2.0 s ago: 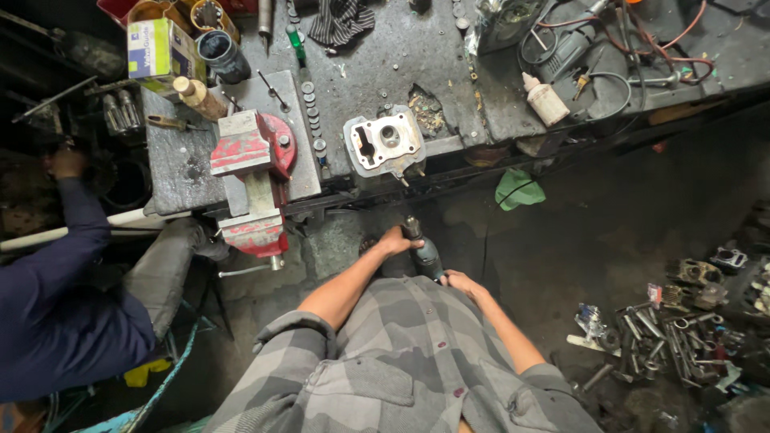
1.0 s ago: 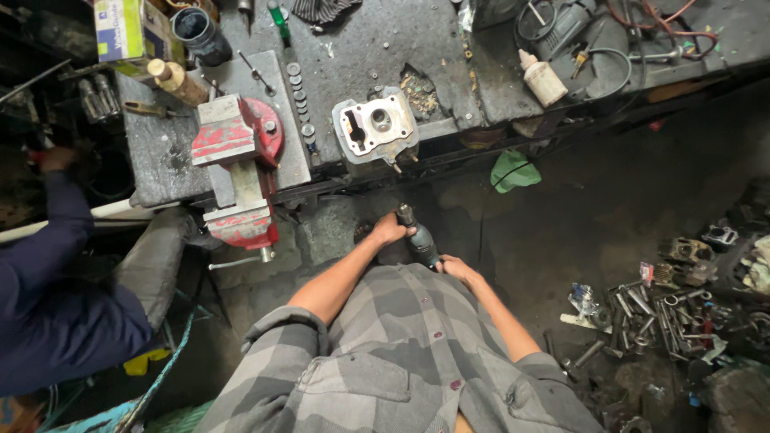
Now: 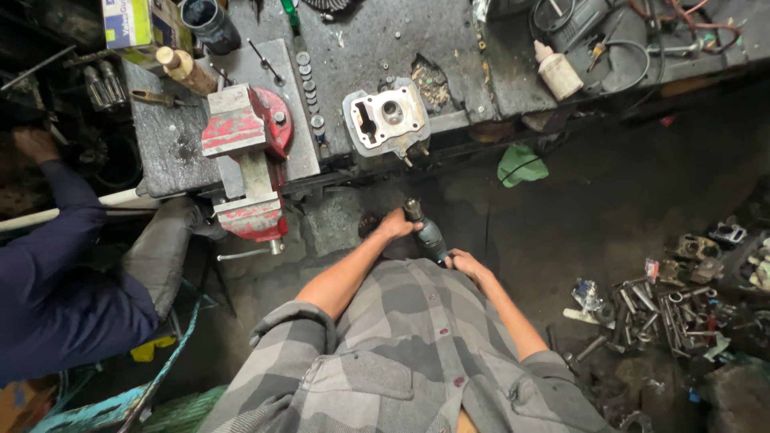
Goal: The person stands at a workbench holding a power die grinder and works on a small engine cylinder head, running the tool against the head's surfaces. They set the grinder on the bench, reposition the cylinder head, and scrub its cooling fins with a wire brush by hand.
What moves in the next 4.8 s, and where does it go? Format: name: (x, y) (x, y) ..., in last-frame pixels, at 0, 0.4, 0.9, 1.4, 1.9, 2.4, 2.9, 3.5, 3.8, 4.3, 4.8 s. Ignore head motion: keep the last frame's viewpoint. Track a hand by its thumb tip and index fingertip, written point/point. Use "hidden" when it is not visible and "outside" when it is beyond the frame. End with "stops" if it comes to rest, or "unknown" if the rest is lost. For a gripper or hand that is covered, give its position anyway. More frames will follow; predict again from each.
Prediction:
right hand: (444, 261)/(438, 255) (444, 261)/(439, 252) (431, 260)/(438, 253) (433, 249)/(431, 256) (438, 257)/(436, 259) stops

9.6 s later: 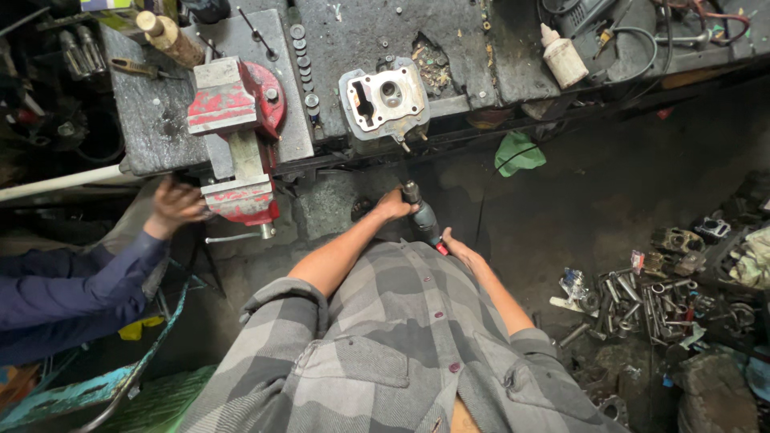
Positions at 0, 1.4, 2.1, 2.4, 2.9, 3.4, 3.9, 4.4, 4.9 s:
gray-green electric drill: (425, 220) (427, 216) (425, 217) (426, 218) (425, 216) (430, 225) (469, 223) (486, 49) (459, 5)
left hand: (420, 207)/(410, 188) (397, 141)/(406, 144) (401, 134)/(408, 145) (402, 134)/(409, 142) (401, 138)/(406, 142) (432, 202)/(427, 190) (431, 225)/(425, 215) (379, 198)/(379, 191) (370, 162)/(373, 158)
right hand: (438, 234)/(431, 244) (438, 243)/(436, 246) (437, 245)/(435, 247) (436, 244)/(434, 244) (437, 244)/(437, 244) (439, 246)/(437, 244) (483, 273)/(479, 258) (497, 93)/(492, 87) (447, 121)/(441, 120)

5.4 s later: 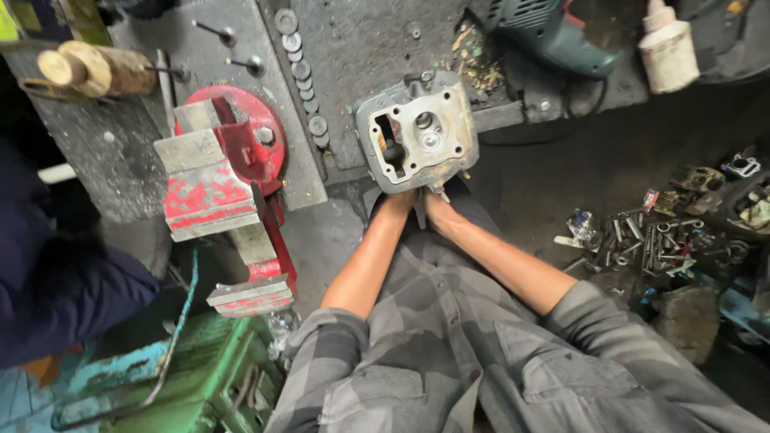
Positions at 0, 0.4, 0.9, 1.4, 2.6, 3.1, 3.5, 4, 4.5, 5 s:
left hand: (415, 155)/(418, 145) (428, 166)/(430, 157) (429, 173)/(428, 161) (440, 192)/(438, 173) (435, 193)/(433, 177) (437, 196)/(432, 177) (440, 194)/(433, 175) (433, 186)/(428, 172) (432, 182)/(429, 169) (433, 182)/(436, 175)

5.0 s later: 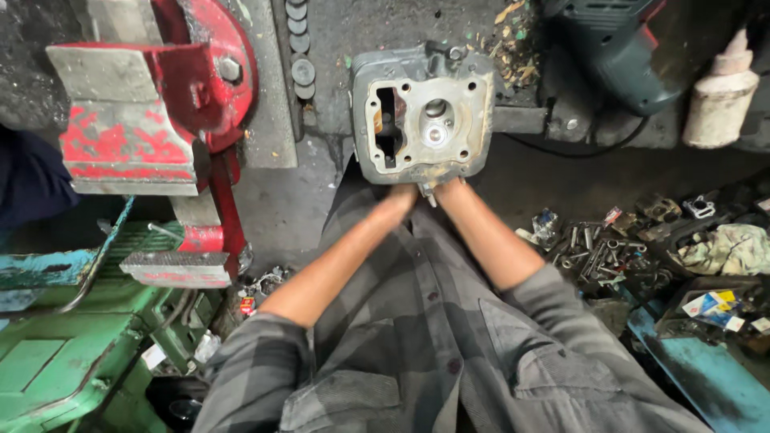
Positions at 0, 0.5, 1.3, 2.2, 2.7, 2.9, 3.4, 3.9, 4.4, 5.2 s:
left hand: (421, 155)/(425, 148) (416, 163)/(420, 149) (418, 159)/(416, 143) (415, 158)/(413, 141) (415, 148)/(423, 139) (415, 154)/(421, 137) (406, 195)/(408, 162) (414, 172)/(404, 152) (417, 172)/(399, 147) (416, 171)/(398, 149)

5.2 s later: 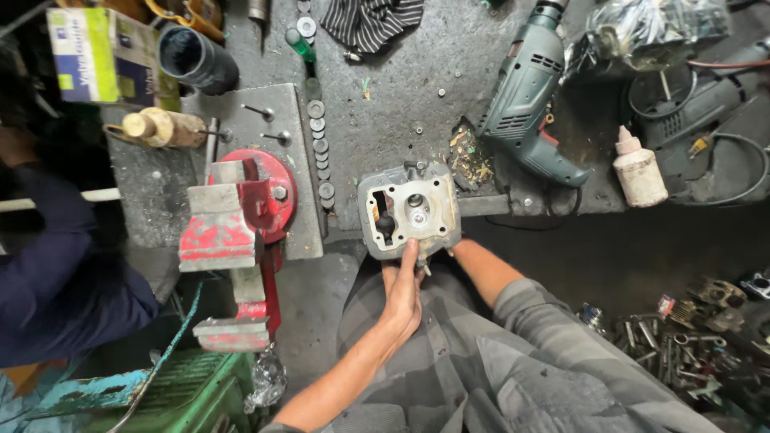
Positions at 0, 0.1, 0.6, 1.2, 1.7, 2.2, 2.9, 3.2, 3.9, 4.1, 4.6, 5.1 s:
dark striped rag: (373, 20) (373, 20) (373, 20) (373, 20) (373, 20) (373, 20) (373, 20) (373, 20) (373, 20) outside outside outside
long thin rod: hidden hidden hidden hidden (467, 105) (413, 47) stops
small engine valve: hidden hidden hidden hidden hidden hidden hidden (431, 144) (372, 75) stops
left hand: (412, 244)/(400, 234) (412, 245)/(399, 236) (413, 248)/(399, 237) (418, 246)/(405, 233) (412, 223)/(413, 208) (400, 210)/(406, 202) (391, 215)/(403, 206) (392, 217)/(397, 205) (370, 231)/(361, 212) (355, 238)/(351, 218) (338, 273)/(341, 244) (429, 314)/(445, 293)
right hand: (398, 214)/(401, 212) (399, 218)/(402, 217) (399, 228)/(404, 228) (460, 251)/(467, 252) (465, 145)/(491, 110) (400, 206)/(409, 187) (414, 134)/(429, 114) (433, 141)/(447, 126) (389, 102)/(395, 89) (407, 42)/(385, 11) outside (620, 427)/(603, 399)

